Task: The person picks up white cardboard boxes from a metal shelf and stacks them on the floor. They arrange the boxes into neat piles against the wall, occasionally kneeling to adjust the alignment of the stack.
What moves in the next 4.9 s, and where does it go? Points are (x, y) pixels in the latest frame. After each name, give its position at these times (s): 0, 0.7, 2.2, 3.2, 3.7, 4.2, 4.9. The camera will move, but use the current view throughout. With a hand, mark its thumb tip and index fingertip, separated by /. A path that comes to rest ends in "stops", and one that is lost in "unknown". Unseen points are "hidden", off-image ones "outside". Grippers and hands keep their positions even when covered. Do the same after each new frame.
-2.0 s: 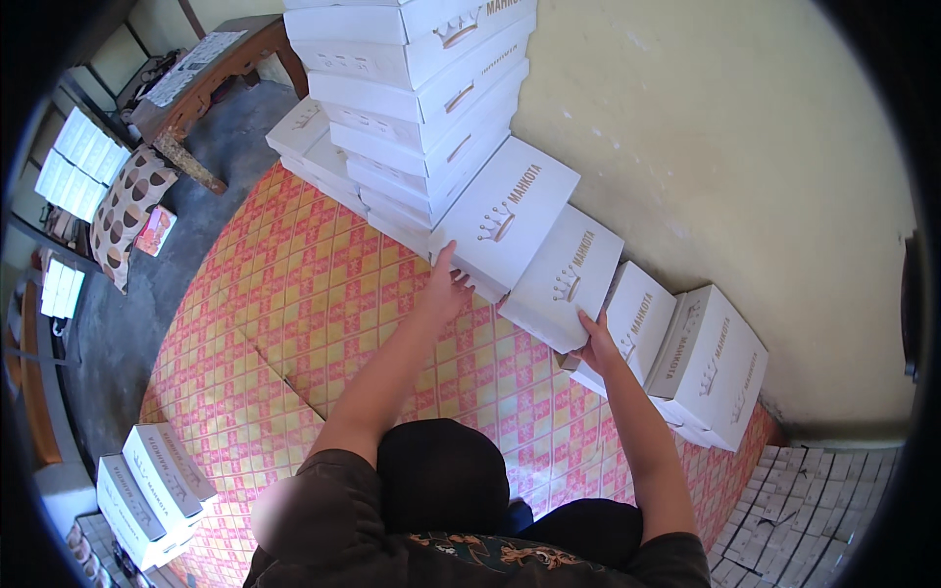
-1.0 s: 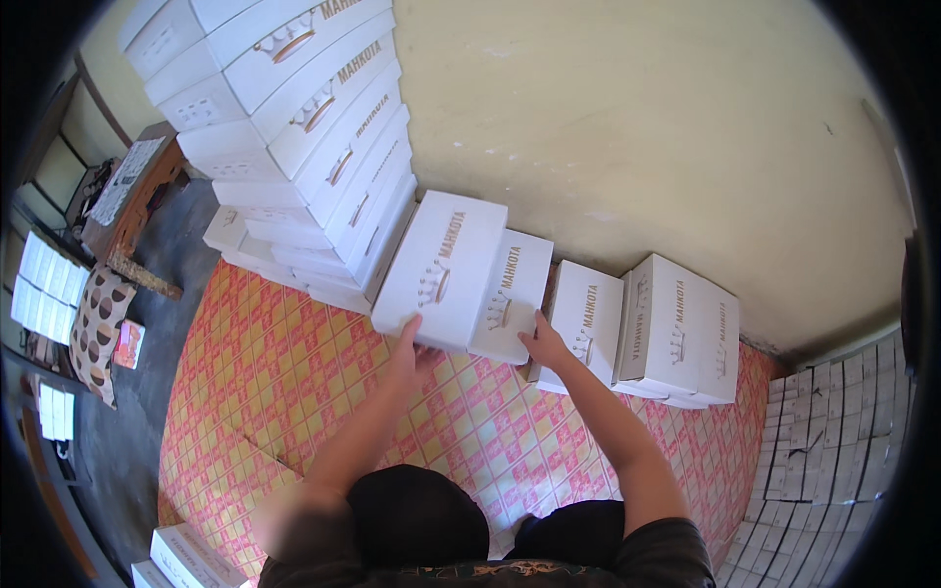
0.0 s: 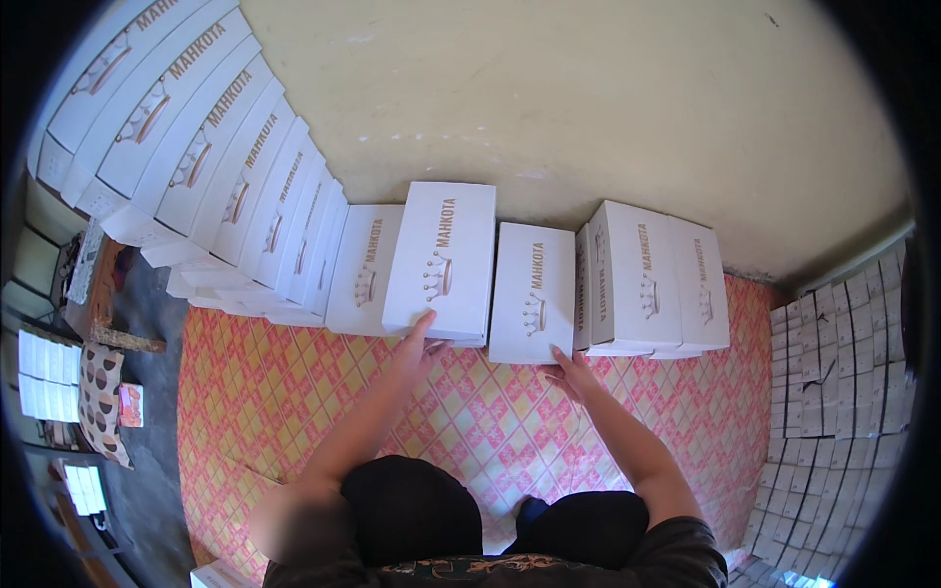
white MAHKOTA shoe box: (443, 257) (445, 260) (454, 262) (523, 273) (554, 272) stops
white MAHKOTA shoe box: (532, 293) (534, 281) (548, 357) (622, 330) (496, 280) (439, 277) (453, 275)
left hand: (432, 314)/(437, 317) (414, 320)/(422, 327) (385, 332)/(418, 341) (491, 242)/(512, 251) (446, 329)/(474, 340) (393, 338)/(418, 342) (429, 327)/(435, 326)
right hand: (557, 349)/(554, 347) (548, 332)/(560, 331) (587, 415)/(572, 409) (652, 428)/(629, 395) (564, 372)/(532, 356) (462, 344)/(468, 335) (563, 370)/(575, 352)

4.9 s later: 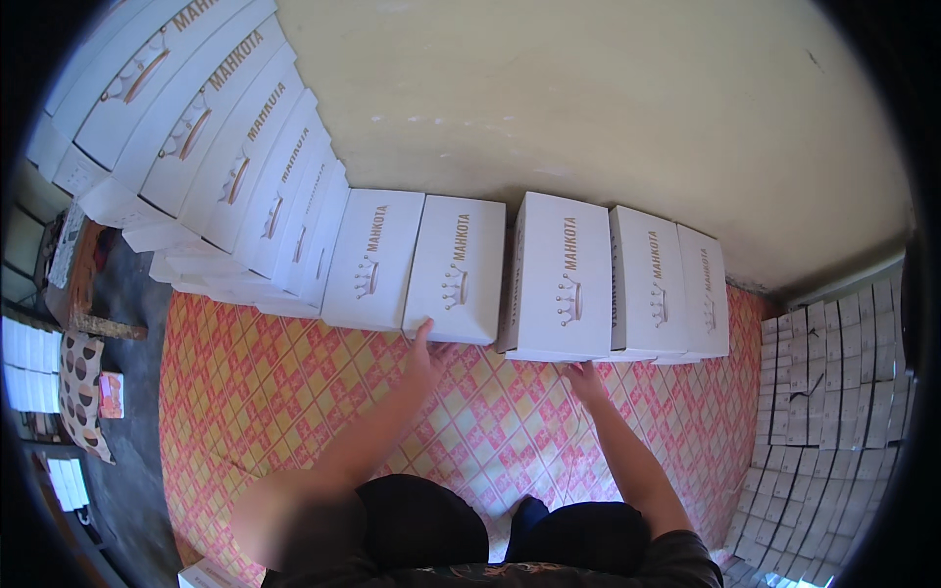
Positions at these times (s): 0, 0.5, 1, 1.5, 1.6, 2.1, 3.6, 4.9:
white MAHKOTA shoe box: (563, 275) (565, 278) (546, 273) (552, 265) stops
left hand: (428, 322)/(432, 321) (506, 378)/(504, 358) (495, 384)/(490, 349) (511, 365)/(499, 341) (507, 364)/(499, 343) (470, 422)/(476, 406) unknown
right hand: (561, 370)/(572, 352) (558, 368)/(565, 347) (545, 360)/(548, 343) (552, 348)/(564, 330) (555, 350)/(574, 331) (594, 417)/(592, 400) unknown

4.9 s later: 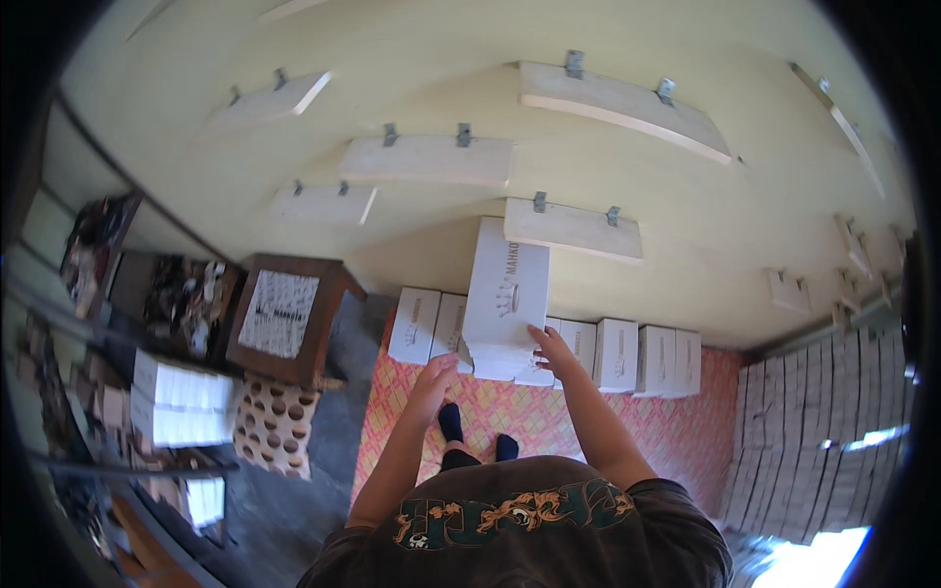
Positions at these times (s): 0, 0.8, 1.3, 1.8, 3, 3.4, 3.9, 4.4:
white MAHKOTA shoe box: (507, 282) (499, 305) (538, 396) (636, 518) (737, 485) (707, 479) (666, 435) (671, 365)
left hand: (453, 368)/(453, 357) (469, 339)/(463, 322) (485, 432)/(484, 401) (586, 539)/(583, 508) (712, 516)/(698, 494) (691, 513)/(673, 500) (655, 464)/(640, 450) (661, 386)/(651, 374)
right hand: (528, 328)/(537, 329) (522, 347)/(530, 346) (550, 454)/(557, 438) (638, 559)/(639, 543) (736, 518)/(734, 506) (718, 502)/(714, 488) (681, 458)/(681, 443) (691, 393)/(692, 380)

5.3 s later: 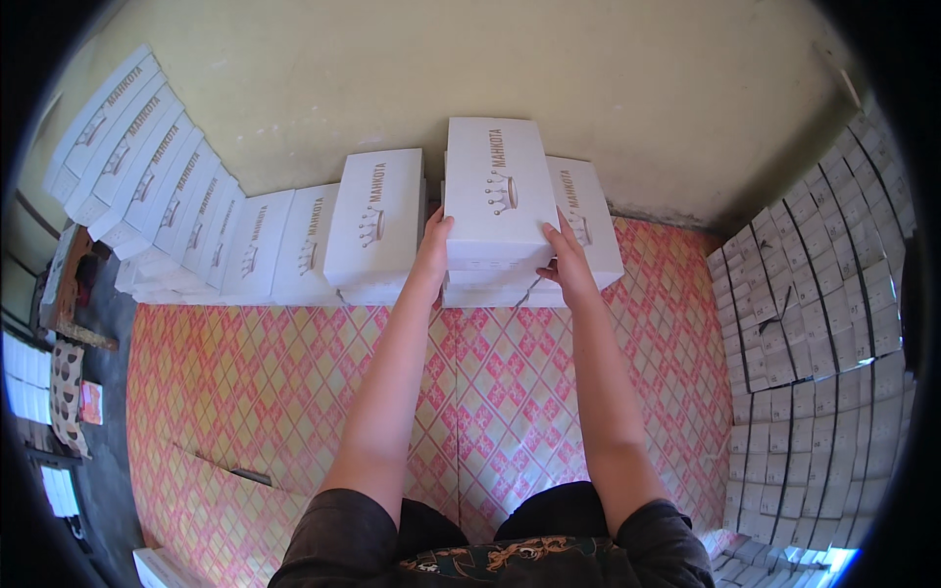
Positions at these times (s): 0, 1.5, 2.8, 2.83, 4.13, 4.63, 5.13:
white MAHKOTA shoe box: (488, 281) (488, 281) (488, 281) (488, 281) (488, 281) (489, 218) (473, 221)
white MAHKOTA shoe box: (585, 223) (585, 223) (585, 223) (585, 223) (585, 223) (576, 278) (567, 282)
white MAHKOTA shoe box: (498, 188) (587, 201) (577, 196) (577, 196) (577, 196) (585, 193) (572, 195)
left hand: (446, 217)/(447, 207) (561, 233)/(542, 220) (513, 300)/(515, 299) (516, 300)/(518, 298) (522, 301)/(523, 297) (452, 312)/(428, 288) (438, 328)/(419, 293)
right hand: (548, 225)/(554, 211) (636, 245)/(634, 238) (566, 315)/(572, 299) (567, 314)/(575, 299) (571, 304)/(589, 283) (608, 272)/(593, 272) (600, 273)/(578, 273)

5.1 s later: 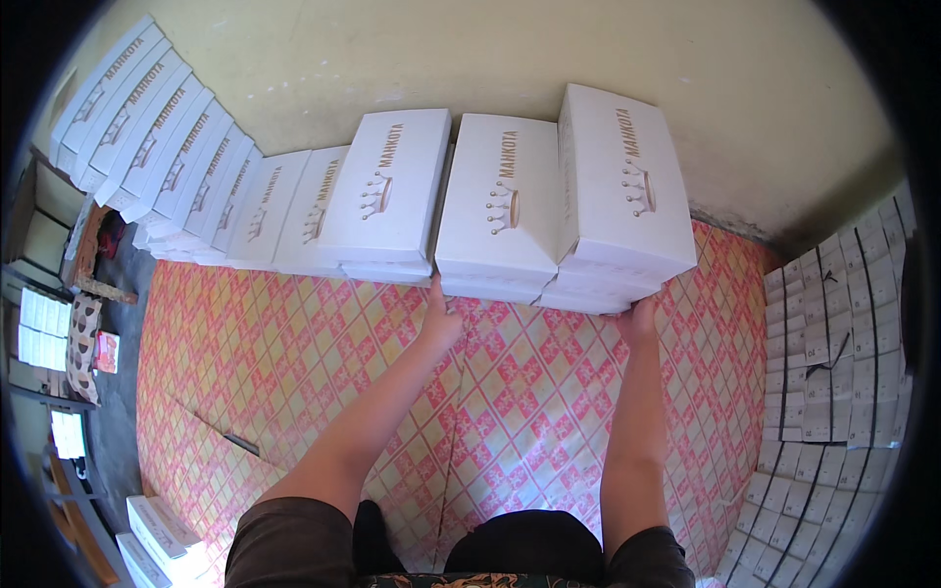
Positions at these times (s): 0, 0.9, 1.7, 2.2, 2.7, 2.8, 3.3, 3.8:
left hand: (453, 315)/(437, 273) (488, 307)/(446, 283) (419, 432)/(395, 387) (373, 581)/(378, 547) outside outside unknown
right hand: (648, 277)/(623, 272) (629, 300)/(627, 291) (539, 442)/(552, 404) outside/(469, 546) outside outside/(201, 581) unknown

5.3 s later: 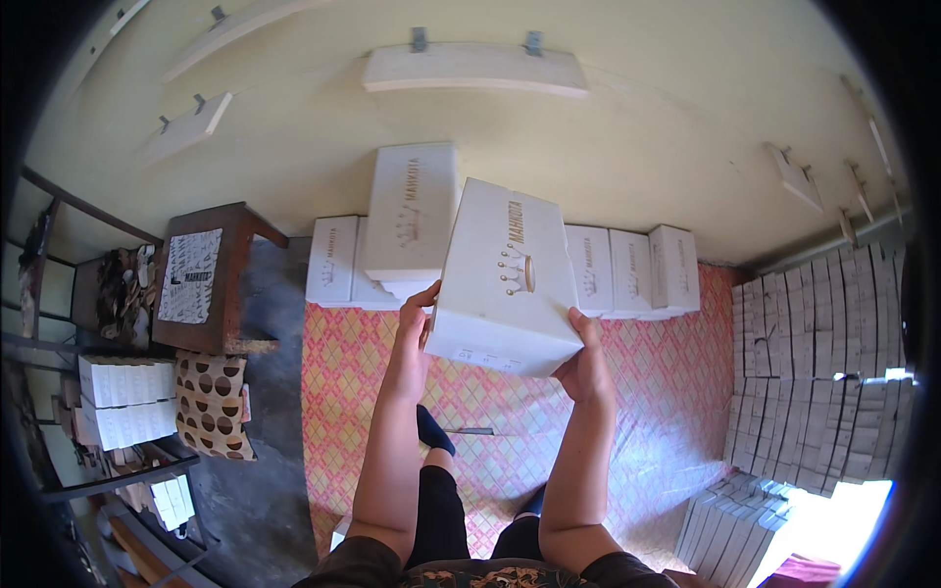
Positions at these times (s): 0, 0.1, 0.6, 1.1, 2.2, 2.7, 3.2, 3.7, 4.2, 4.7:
white MAHKOTA shoe box: (507, 273) (552, 297) (647, 457) (587, 496) (639, 442) (618, 358) (591, 270) (594, 267) stops
left hand: (412, 310)/(438, 287) (463, 334)/(483, 306) (591, 489)/(583, 471) (551, 532)/(535, 512) (614, 485)/(600, 474) (602, 414)/(578, 400) (573, 306)/(556, 301) (570, 299)/(561, 287) stops
right hand: (576, 310)/(552, 308) (613, 330)/(584, 327) (665, 499)/(657, 480) (609, 538)/(607, 515) (667, 481)/(658, 470) (644, 404)/(639, 390) (612, 308)/(608, 304) (619, 297)/(618, 286) stops

